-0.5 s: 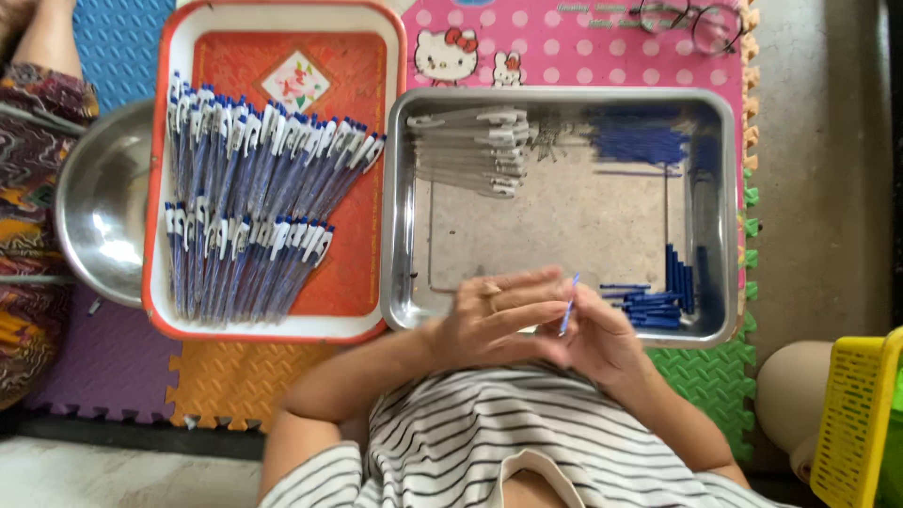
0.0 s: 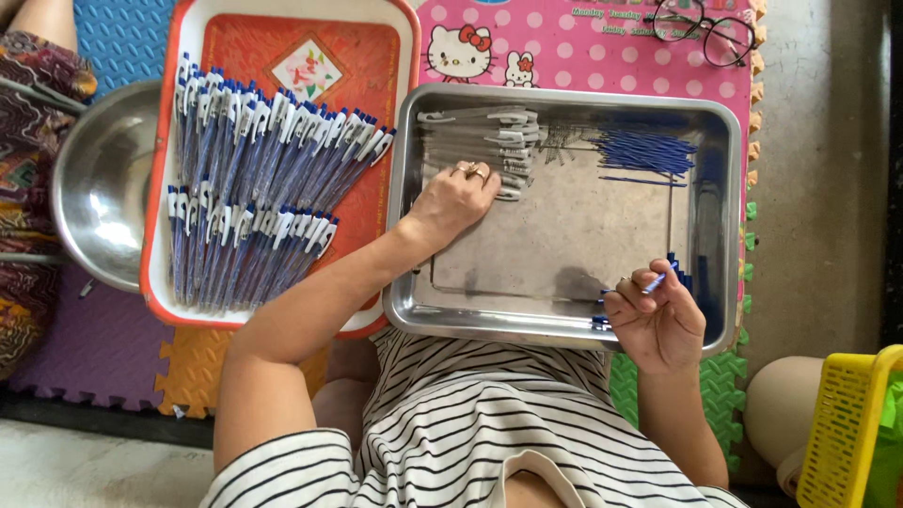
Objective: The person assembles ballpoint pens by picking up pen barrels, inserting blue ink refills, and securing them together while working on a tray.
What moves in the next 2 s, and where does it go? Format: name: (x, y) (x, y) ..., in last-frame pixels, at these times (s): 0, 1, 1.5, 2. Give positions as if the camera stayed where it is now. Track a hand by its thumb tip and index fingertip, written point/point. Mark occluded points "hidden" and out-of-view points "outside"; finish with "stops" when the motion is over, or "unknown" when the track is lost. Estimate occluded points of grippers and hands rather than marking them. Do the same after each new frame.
blue ink refill: (653, 284) (619, 279) (594, 344) (595, 343)
clear pen barrel with white clip: (477, 183) (553, 300) (584, 361) (592, 415)
left hand: (493, 182)/(487, 185) (538, 302)/(560, 286) (566, 378)/(588, 352) (569, 405)/(595, 403)
right hand: (670, 280)/(661, 267) (585, 292)/(613, 265) (607, 320)/(578, 295) (561, 343)/(544, 321)

